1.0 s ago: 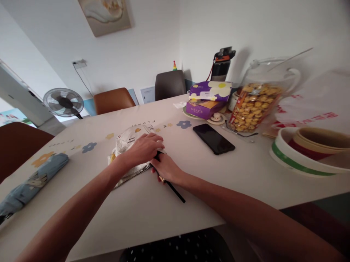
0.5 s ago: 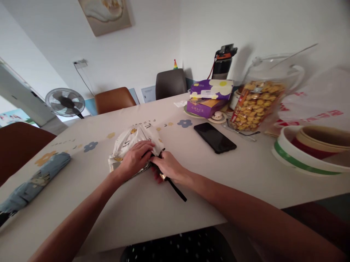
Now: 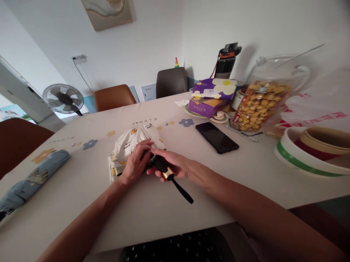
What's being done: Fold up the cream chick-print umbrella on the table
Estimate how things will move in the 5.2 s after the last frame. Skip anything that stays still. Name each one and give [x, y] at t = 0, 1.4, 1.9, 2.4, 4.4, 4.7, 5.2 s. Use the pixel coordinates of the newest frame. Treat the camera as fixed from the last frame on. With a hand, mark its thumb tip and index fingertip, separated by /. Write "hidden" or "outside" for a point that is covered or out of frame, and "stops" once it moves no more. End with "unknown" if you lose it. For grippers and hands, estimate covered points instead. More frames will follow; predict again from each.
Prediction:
cream chick-print umbrella: [139, 148] [152, 142] [148, 125] [151, 144] [153, 149] [155, 148] [157, 147]
left hand: [148, 152]/[151, 151] [133, 132]/[124, 129] [114, 120]/[132, 125] [139, 139]/[145, 139] [116, 145]/[114, 140] [149, 140]/[146, 131] [154, 127]/[162, 123]
right hand: [151, 150]/[148, 161] [151, 161]/[154, 164] [154, 146]/[162, 155] [150, 169]/[154, 173] [155, 165]/[154, 169] [154, 164]/[156, 165] [153, 163]/[157, 165]

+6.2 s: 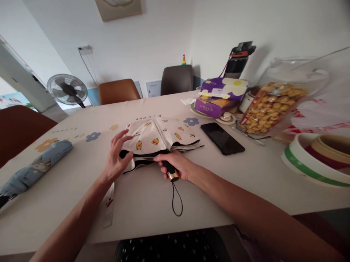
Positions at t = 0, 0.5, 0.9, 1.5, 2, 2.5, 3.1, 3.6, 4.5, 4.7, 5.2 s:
left hand: [133, 152]/[136, 139] [160, 144]/[167, 140] [153, 141]/[159, 136] [147, 148]/[158, 143] [142, 137]/[142, 129] [133, 133]/[135, 134] [148, 136]/[152, 135] [160, 132]/[163, 127] [166, 120]/[178, 108] [162, 118]/[168, 115] [129, 135]/[131, 127]
right hand: [154, 159]/[161, 161] [155, 163]/[158, 160] [155, 162]/[159, 161] [158, 151]/[159, 156] [161, 156]/[165, 156] [158, 153]/[163, 156] [157, 154]/[162, 157] [161, 146]/[162, 154] [157, 151]/[162, 158] [157, 152]/[162, 158] [155, 154]/[162, 159]

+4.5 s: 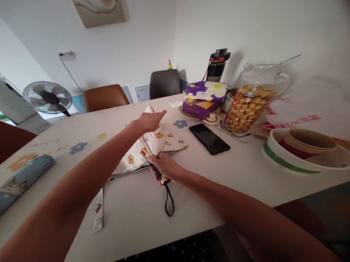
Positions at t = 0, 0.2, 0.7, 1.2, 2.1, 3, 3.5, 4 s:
left hand: [154, 125]/[166, 112] [150, 123]/[156, 119] [116, 143]/[118, 135] [111, 146]/[108, 146] [100, 146]/[102, 141] [163, 148]/[162, 144] [125, 140]/[126, 139] [118, 153]/[121, 143]
right hand: [147, 157]/[152, 164] [147, 158]/[152, 164] [145, 161]/[152, 166] [150, 149]/[152, 158] [147, 158]/[152, 162] [145, 162]/[149, 161] [144, 164]/[148, 166] [149, 150]/[150, 158]

